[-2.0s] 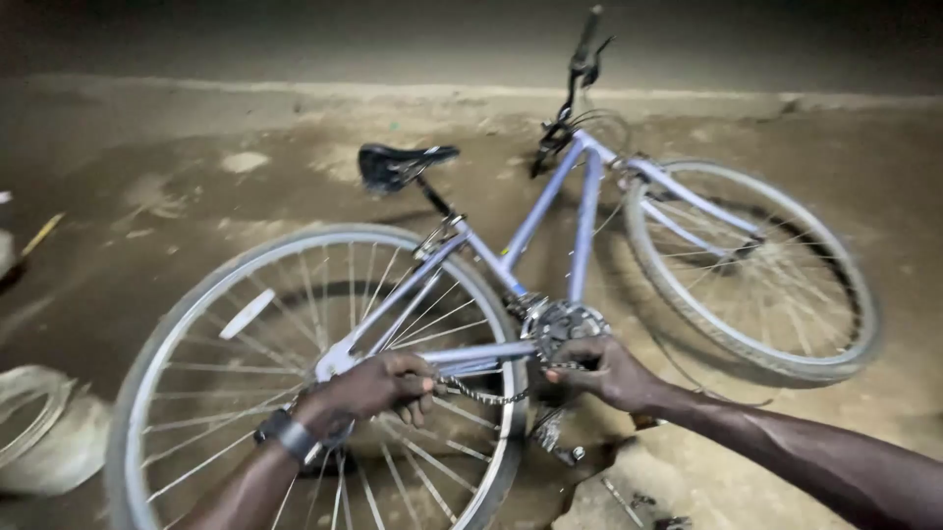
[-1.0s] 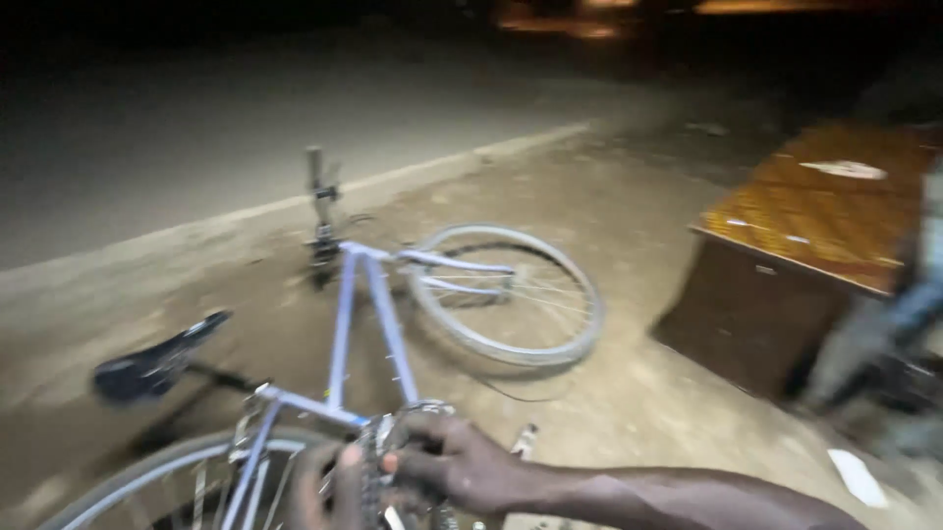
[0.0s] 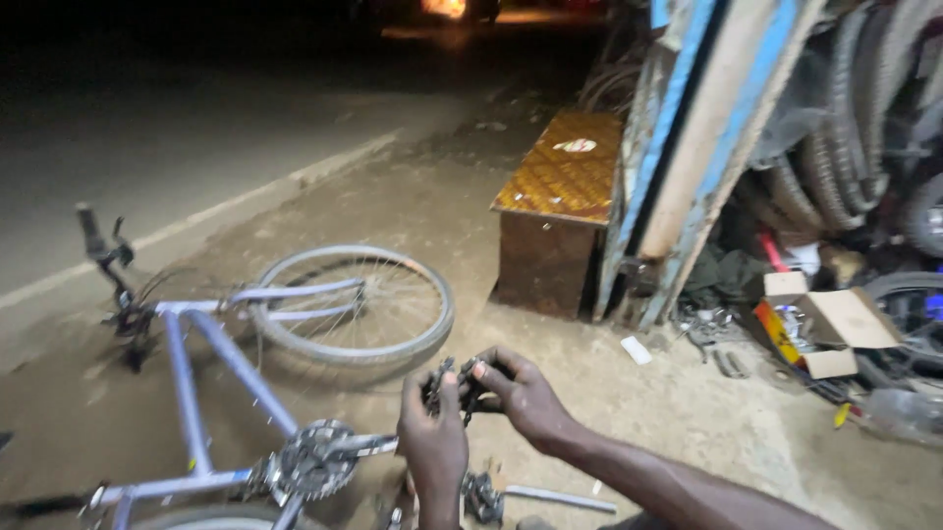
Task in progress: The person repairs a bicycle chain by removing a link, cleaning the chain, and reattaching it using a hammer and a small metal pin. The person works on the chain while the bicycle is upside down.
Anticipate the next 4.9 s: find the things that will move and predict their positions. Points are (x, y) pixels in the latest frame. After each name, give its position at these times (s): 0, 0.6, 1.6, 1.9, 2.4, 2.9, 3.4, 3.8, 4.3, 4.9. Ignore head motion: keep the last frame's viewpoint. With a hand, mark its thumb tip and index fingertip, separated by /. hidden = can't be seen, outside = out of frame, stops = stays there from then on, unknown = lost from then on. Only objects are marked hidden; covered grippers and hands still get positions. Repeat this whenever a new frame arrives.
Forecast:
long bicycle chain: (466, 377) (444, 393) (430, 398) (448, 411) (440, 400) (408, 465) (412, 463) (424, 448) (430, 438) (439, 480)
left hand: (449, 383)/(444, 380) (407, 392)/(410, 382) (284, 510)/(285, 486) (311, 487)/(334, 461) (306, 486)/(313, 468) outside/(202, 515) outside/(231, 508) (240, 524)/(269, 496) (255, 529)/(290, 489) (279, 515)/(313, 482)
right hand: (478, 370)/(472, 375) (479, 371)/(464, 372) (480, 374)/(464, 381) (494, 376)/(481, 388) (490, 381)/(475, 385) (454, 447)/(439, 439) (460, 443)/(445, 435) (471, 422)/(452, 420) (477, 413)/(462, 408) (471, 436)/(457, 439)

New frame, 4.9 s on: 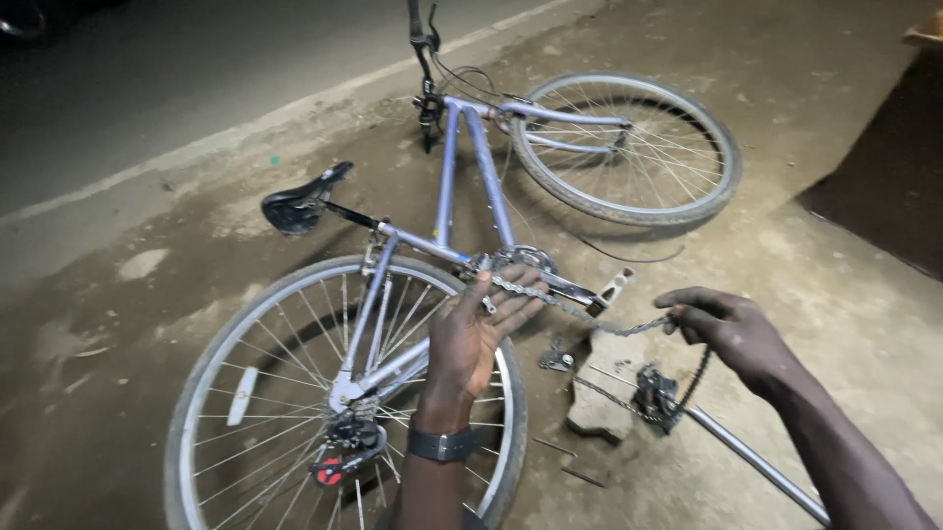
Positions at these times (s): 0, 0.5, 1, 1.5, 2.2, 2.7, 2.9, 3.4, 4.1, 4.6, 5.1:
long bicycle chain: (626, 330) (637, 336) (638, 355) (613, 336) (619, 312) (620, 311) (620, 309) (616, 315) (607, 321) stops
left hand: (483, 277)/(515, 270) (508, 276)/(540, 273) (530, 290)/(560, 288) (563, 297)/(582, 293) (571, 328)/(569, 317) (565, 319)/(556, 319) (557, 307)/(555, 306) (538, 292)/(545, 297) (534, 287)/(535, 301) (532, 286)/(536, 301) (527, 286)/(528, 299)
right hand: (679, 312)/(660, 308) (659, 303)/(657, 304) (661, 306)/(657, 309) (616, 349)/(613, 329) (631, 323)/(634, 327) (637, 323)/(638, 326) (638, 324)/(639, 327) (628, 329)/(631, 333) (627, 330)/(622, 335) (626, 330)/(622, 337) (618, 342)/(619, 339)

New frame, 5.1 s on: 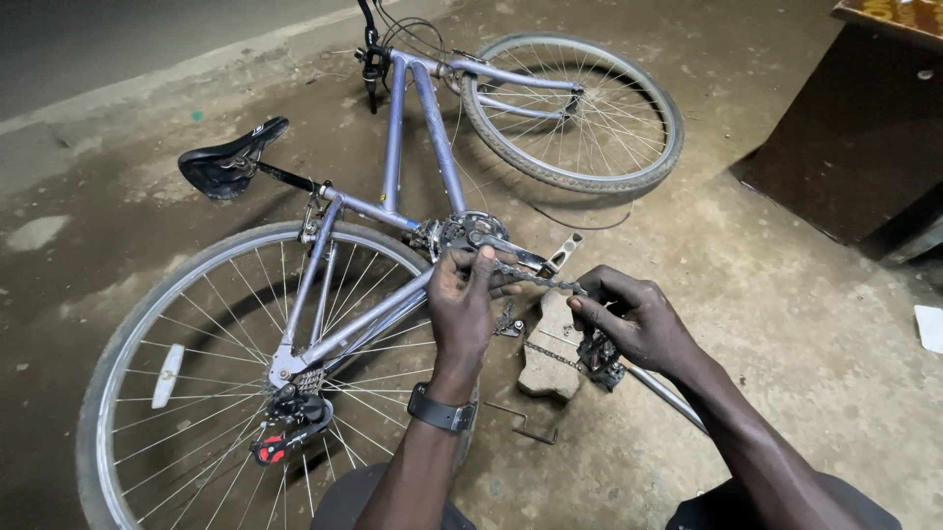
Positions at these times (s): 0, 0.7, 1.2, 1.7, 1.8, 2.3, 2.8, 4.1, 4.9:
long bicycle chain: (563, 286) (564, 284) (557, 286) (553, 292) (552, 292) (552, 292) (550, 293) (543, 289) (546, 281)
left hand: (482, 250)/(483, 264) (483, 252)/(482, 266) (488, 253)/(491, 264) (495, 260)/(495, 267) (496, 261)/(498, 266) (497, 268)/(497, 272) (496, 268)/(498, 273) (480, 258)/(479, 262) (500, 255)/(496, 255)
right hand: (573, 305)/(573, 302) (577, 301)/(576, 302) (573, 312)/(567, 312) (575, 307)/(560, 307) stops

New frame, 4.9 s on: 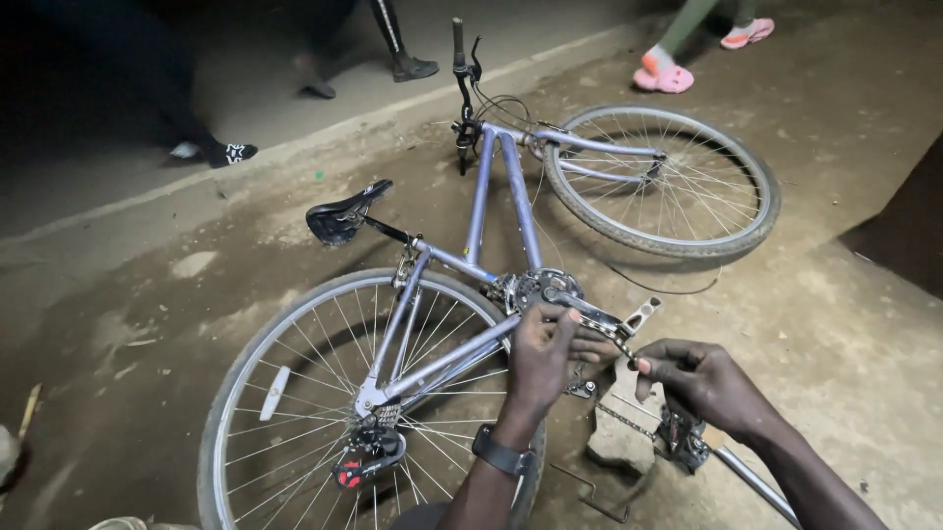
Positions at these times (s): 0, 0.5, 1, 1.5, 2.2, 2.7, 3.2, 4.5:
long bicycle chain: (619, 344) (617, 343) (630, 342) (613, 347) (603, 341) (626, 326) (611, 371) (640, 373)
left hand: (574, 316)/(569, 316) (592, 330)/(587, 327) (625, 348)/(618, 342) (602, 340)/(604, 329) (481, 303)/(479, 295) (508, 316)/(507, 313) (601, 353)/(605, 343) (550, 376)/(547, 373)
right hand: (643, 366)/(633, 372) (635, 363)/(622, 344) (646, 339)/(641, 329) (634, 357)/(627, 352) (664, 365)/(664, 368) (697, 327)/(686, 324) (631, 383)/(628, 384) (646, 377)/(641, 350)

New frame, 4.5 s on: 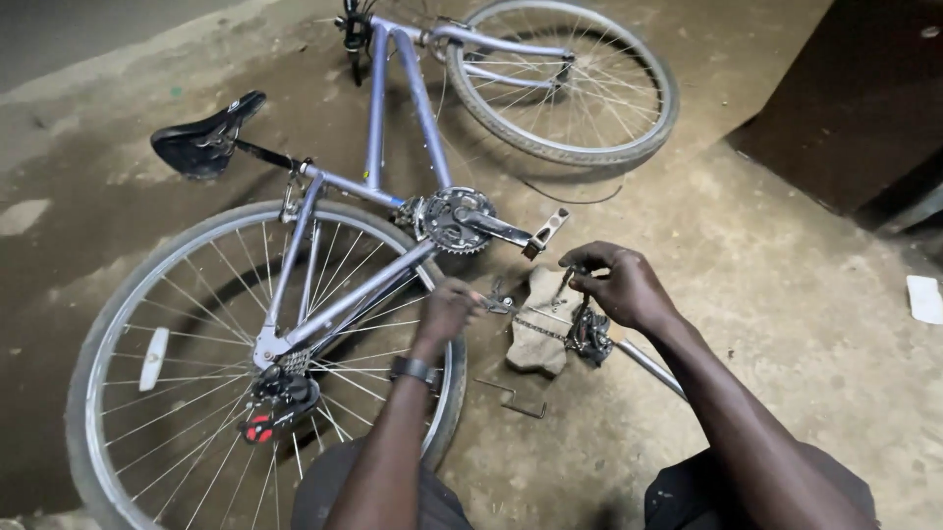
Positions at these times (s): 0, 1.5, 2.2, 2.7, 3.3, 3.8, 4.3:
long bicycle chain: (566, 287) (587, 356) stops
left hand: (478, 298)/(475, 296) (576, 364)/(581, 346) (597, 356)/(602, 331) (616, 347)/(614, 304) (424, 423)/(408, 376) (320, 481)/(315, 453) (302, 508)/(279, 482)
right hand: (573, 290)/(568, 263) (600, 292)/(592, 280) (638, 322)/(627, 312) (634, 308)/(625, 298) (443, 383)/(427, 355) (318, 424)/(303, 418) outside/(254, 499)

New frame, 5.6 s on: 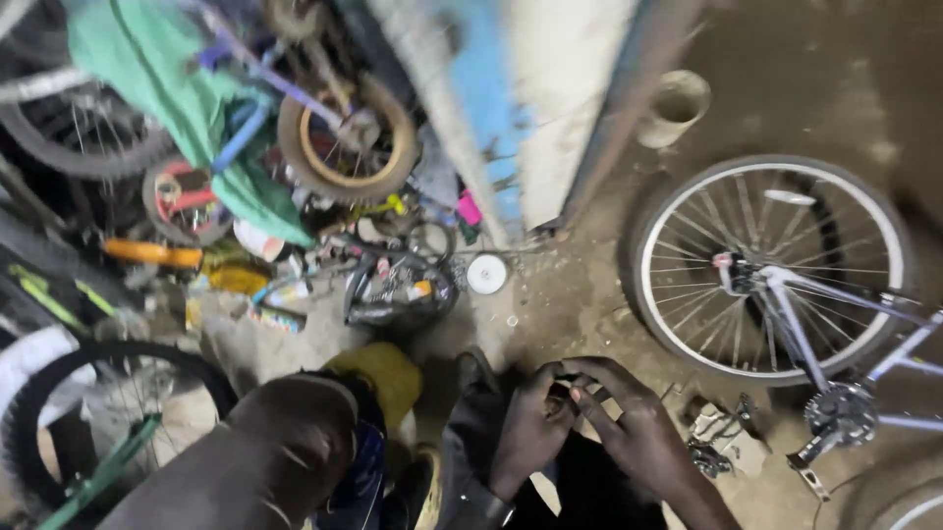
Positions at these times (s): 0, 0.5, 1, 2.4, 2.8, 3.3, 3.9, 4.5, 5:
short rusty chain piece: hidden hidden hidden (438, 369) (467, 351) (468, 368) (380, 431) hidden hidden
folded silver chain piece: hidden (457, 482) (457, 482) (457, 482) (457, 482) (457, 482) (457, 482) (445, 453) (438, 435)
left hand: (575, 402)/(580, 376) (500, 367)/(496, 361) (351, 371)/(356, 359) (401, 331)/(392, 311) (415, 362)/(406, 336) (413, 377)/(410, 359) (366, 411)/(362, 385) (389, 413)/(384, 412) (398, 426)/(394, 437)
right hand: (574, 402)/(564, 367) (491, 371)/(480, 354) (482, 457)/(469, 444) (476, 414)/(470, 396) (504, 358)/(496, 341) (515, 369)/(505, 355) (495, 431)/(485, 423) (489, 411)/(464, 387) (457, 421)/(439, 402)

